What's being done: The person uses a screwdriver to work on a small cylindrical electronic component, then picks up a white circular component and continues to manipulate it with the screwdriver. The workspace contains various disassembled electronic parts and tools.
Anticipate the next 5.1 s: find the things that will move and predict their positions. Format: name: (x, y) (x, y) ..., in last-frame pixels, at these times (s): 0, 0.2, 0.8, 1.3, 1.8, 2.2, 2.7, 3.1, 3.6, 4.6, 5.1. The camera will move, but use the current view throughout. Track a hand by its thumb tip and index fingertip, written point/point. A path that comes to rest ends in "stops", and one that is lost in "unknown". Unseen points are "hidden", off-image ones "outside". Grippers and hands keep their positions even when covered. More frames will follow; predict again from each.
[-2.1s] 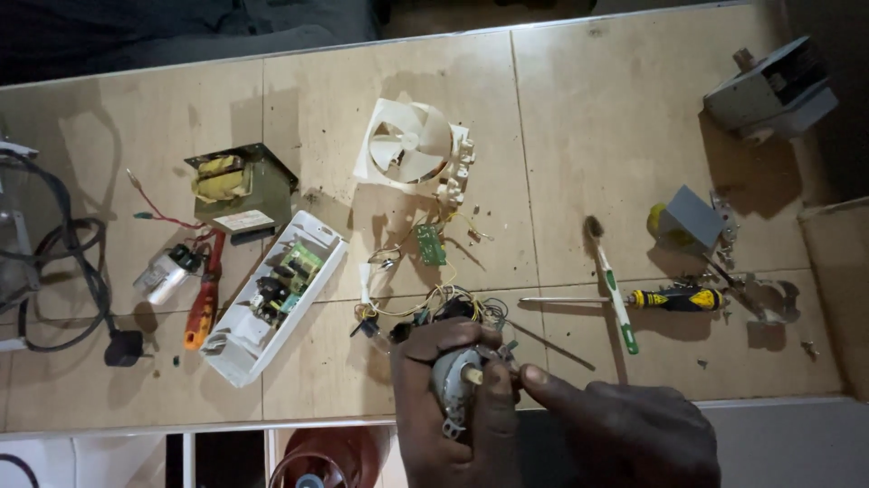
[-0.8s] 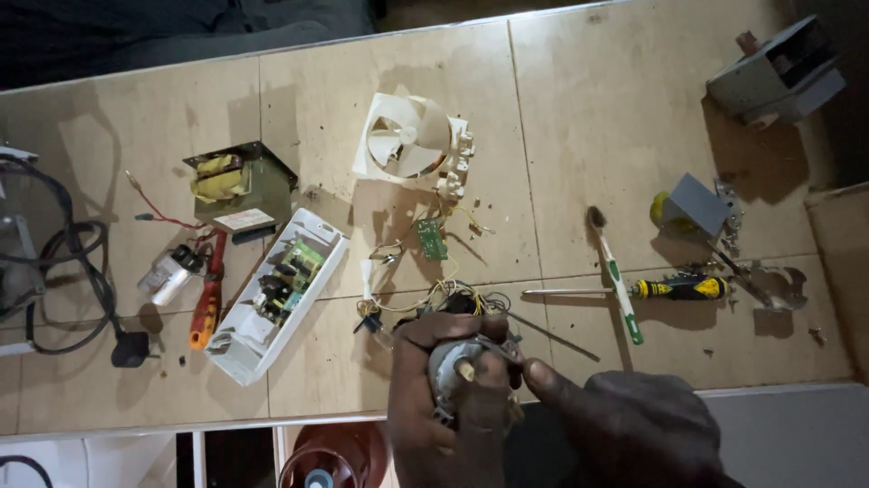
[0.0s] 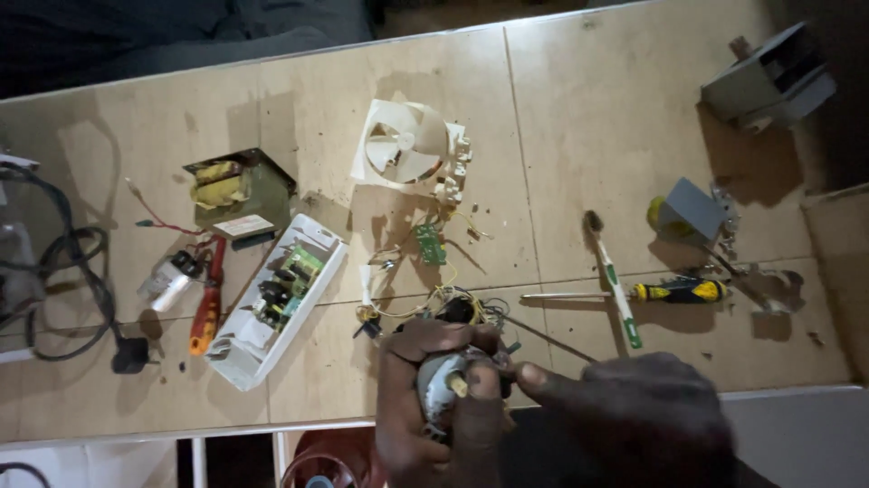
round silver synchronous motor: (454, 389) (461, 392) (460, 389) (460, 396) (472, 392) (487, 387) (482, 378) (472, 377) (460, 369) (409, 387) (423, 377)
long thin metal screwdriver shaft: (508, 371) (522, 378) (521, 382) (520, 386) (530, 373) (564, 347) (603, 318) (606, 304) (597, 314) (560, 256) (571, 253)
left hand: (478, 366)/(467, 344) (502, 365)/(482, 347) (491, 364)/(467, 345) (497, 377)/(482, 351) (517, 377)/(486, 342) (514, 378)/(508, 345) (500, 416)/(486, 326) (489, 418)/(475, 319) (492, 396)/(464, 321) (461, 354)/(421, 360) (347, 363)/(416, 334)
right hand: (563, 413)/(520, 369) (596, 443)/(534, 385) (574, 419)/(542, 374) (583, 432)/(538, 390) (577, 417)/(548, 375) (557, 426)/(534, 378) (649, 372)/(617, 331) (653, 354)/(620, 308) (649, 368)/(616, 317) (562, 268)/(565, 262) (631, 263)/(628, 276)

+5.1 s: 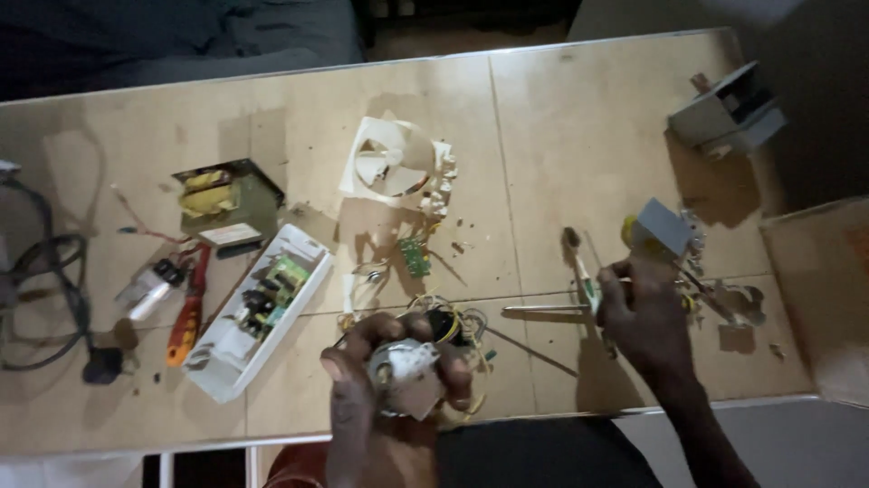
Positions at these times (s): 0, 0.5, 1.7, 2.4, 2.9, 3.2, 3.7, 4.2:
round silver synchronous motor: (403, 377) (405, 369) (409, 374) (423, 373) (412, 352) (422, 364) stops
long thin metal screwdriver shaft: (548, 264) (560, 261) (486, 358) (507, 361) (528, 319) (581, 314) (600, 339) (575, 395)
left hand: (329, 362)/(397, 336) (421, 377)/(404, 327) (451, 372)/(421, 324) (466, 364)/(429, 335) (440, 364)/(411, 301) (440, 384)/(403, 325) (439, 376)/(416, 312) (444, 374)/(409, 327)
right hand: (604, 274)/(601, 287) (582, 284)/(569, 294) (500, 359)/(502, 356) (519, 358)/(521, 343) (560, 324)/(539, 335) (556, 338)/(525, 297) (534, 335)/(558, 326) (500, 361)/(512, 365)

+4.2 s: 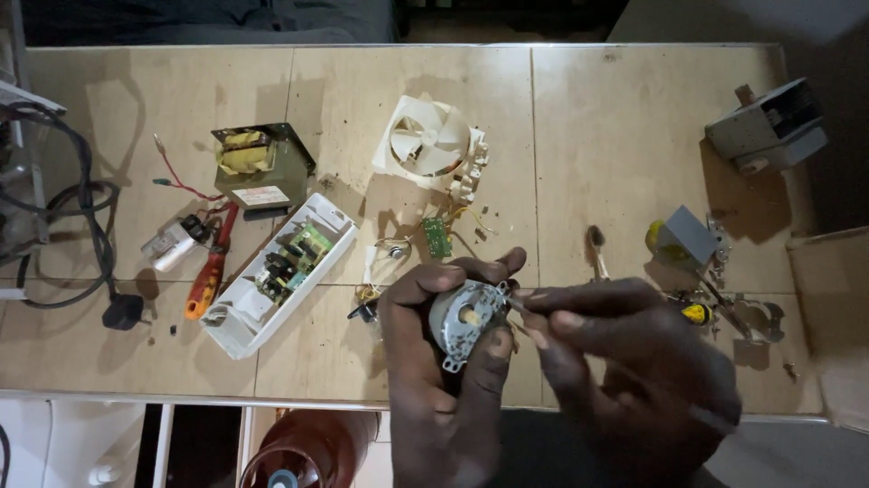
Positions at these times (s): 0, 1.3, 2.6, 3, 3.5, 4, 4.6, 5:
round silver synchronous motor: (467, 320) (484, 323) (496, 314) (500, 313) (531, 301) (538, 313) stops
long thin metal screwdriver shaft: (618, 363) (550, 331) (692, 263) (679, 280) (719, 304) (755, 325) (610, 351) (586, 341)
left hand: (494, 328)/(460, 283) (512, 325)/(470, 294) (522, 312)/(491, 290) (519, 319)/(489, 283) (529, 334)/(523, 253) (534, 351)/(532, 252) (525, 348)/(530, 243) (529, 344)/(537, 252)
right hand: (544, 326)/(555, 331) (553, 355)/(549, 352) (560, 298)/(609, 294) (559, 318)/(619, 303) (657, 303)/(677, 296) (666, 324)/(663, 325) (598, 370)/(624, 346) (589, 379)/(626, 363)

